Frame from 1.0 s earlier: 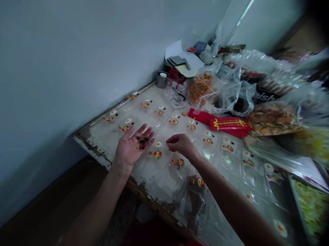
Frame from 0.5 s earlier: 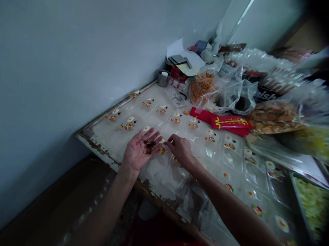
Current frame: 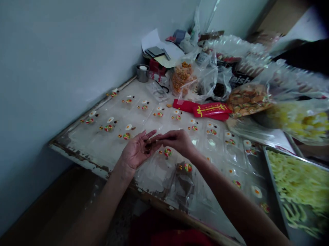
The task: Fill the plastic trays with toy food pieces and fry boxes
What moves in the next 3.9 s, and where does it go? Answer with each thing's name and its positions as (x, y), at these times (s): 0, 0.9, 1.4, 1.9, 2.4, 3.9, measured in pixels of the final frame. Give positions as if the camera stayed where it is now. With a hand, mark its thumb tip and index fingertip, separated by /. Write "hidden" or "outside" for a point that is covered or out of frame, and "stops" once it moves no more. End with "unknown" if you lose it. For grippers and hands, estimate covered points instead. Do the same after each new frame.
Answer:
handful of small brown toy food pieces: (148, 146) (159, 145) (182, 142) (181, 151) (205, 158) (235, 164)
left hand: (146, 133)/(155, 131) (157, 131)/(164, 129) (185, 128)/(192, 129) (184, 137)/(191, 139) (211, 138)/(222, 148) (243, 148)/(249, 154)
right hand: (162, 142)/(158, 139) (173, 143)/(173, 143) (203, 142)/(201, 141) (196, 154)/(197, 156) (222, 154)/(220, 154) (246, 177)/(239, 178)

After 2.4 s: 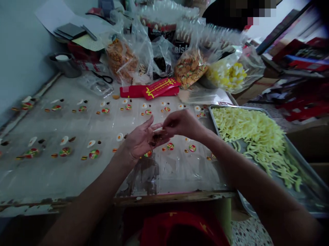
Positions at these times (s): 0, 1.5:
handful of small brown toy food pieces: (154, 140) (182, 134)
left hand: (153, 119)/(167, 124) (184, 117)/(191, 120)
right hand: (166, 130)/(164, 131) (196, 140)/(192, 142)

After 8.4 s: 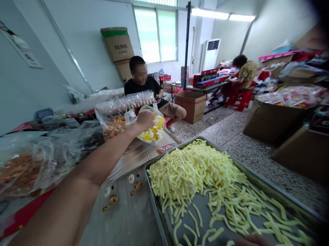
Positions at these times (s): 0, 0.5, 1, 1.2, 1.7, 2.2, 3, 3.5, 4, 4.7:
bunch of yellow and white toy pieces: (155, 120) (144, 109) (112, 185) (78, 215) (123, 205) (95, 208) outside outside outside outside
left hand: (154, 123)/(156, 116) (154, 120)/(150, 114) (120, 193)/(119, 184) (89, 215)/(94, 206) (128, 216)/(128, 206) (104, 212)/(108, 199) outside/(61, 226) (34, 245)/(52, 236) outside/(17, 241) outside

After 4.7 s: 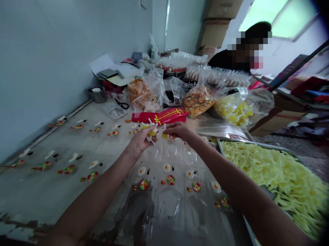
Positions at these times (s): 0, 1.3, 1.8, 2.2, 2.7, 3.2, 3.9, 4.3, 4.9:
bunch of yellow and white toy pieces: (151, 131) (106, 134) (114, 134) (88, 129) (100, 127) (116, 126) (90, 124) (65, 132) (71, 135)
left hand: (156, 127)/(154, 127) (113, 131)/(110, 130) (120, 133)/(118, 129) (100, 126)/(97, 124) (112, 129)/(108, 127) (121, 131)/(117, 127) (100, 127)/(98, 123) (63, 124)/(72, 123) (70, 129)/(72, 127)
right hand: (164, 132)/(166, 131) (142, 130)/(142, 132) (119, 129)/(123, 130) (123, 118)/(126, 120) (124, 133)/(124, 135) (131, 132)/(122, 133) (101, 123)/(104, 124) (107, 127)/(106, 128) (69, 142)/(66, 144)

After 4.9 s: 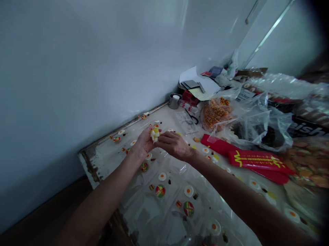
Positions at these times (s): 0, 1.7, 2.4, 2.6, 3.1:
bunch of yellow and white toy pieces: (155, 134) (124, 123) (114, 122) (98, 126) (93, 145)
left hand: (156, 127)/(159, 128) (126, 125)/(127, 120) (120, 122)/(117, 119) (108, 127)/(106, 124) (101, 147)/(101, 147)
right hand: (158, 144)/(154, 144) (151, 117)/(151, 117) (119, 122)/(122, 121) (115, 125)/(120, 122) (124, 138)/(128, 136)

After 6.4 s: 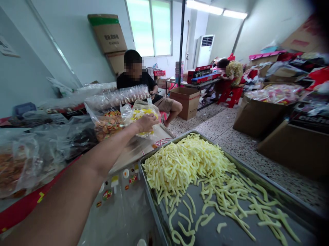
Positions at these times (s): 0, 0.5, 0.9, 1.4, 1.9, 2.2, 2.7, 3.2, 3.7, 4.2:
bunch of yellow and white toy pieces: hidden (148, 112) (137, 112) (82, 230) hidden hidden hidden hidden hidden hidden
left hand: (153, 128)/(157, 125) (149, 113)/(153, 108) (144, 110)/(143, 106) (81, 227)/(90, 209) unknown

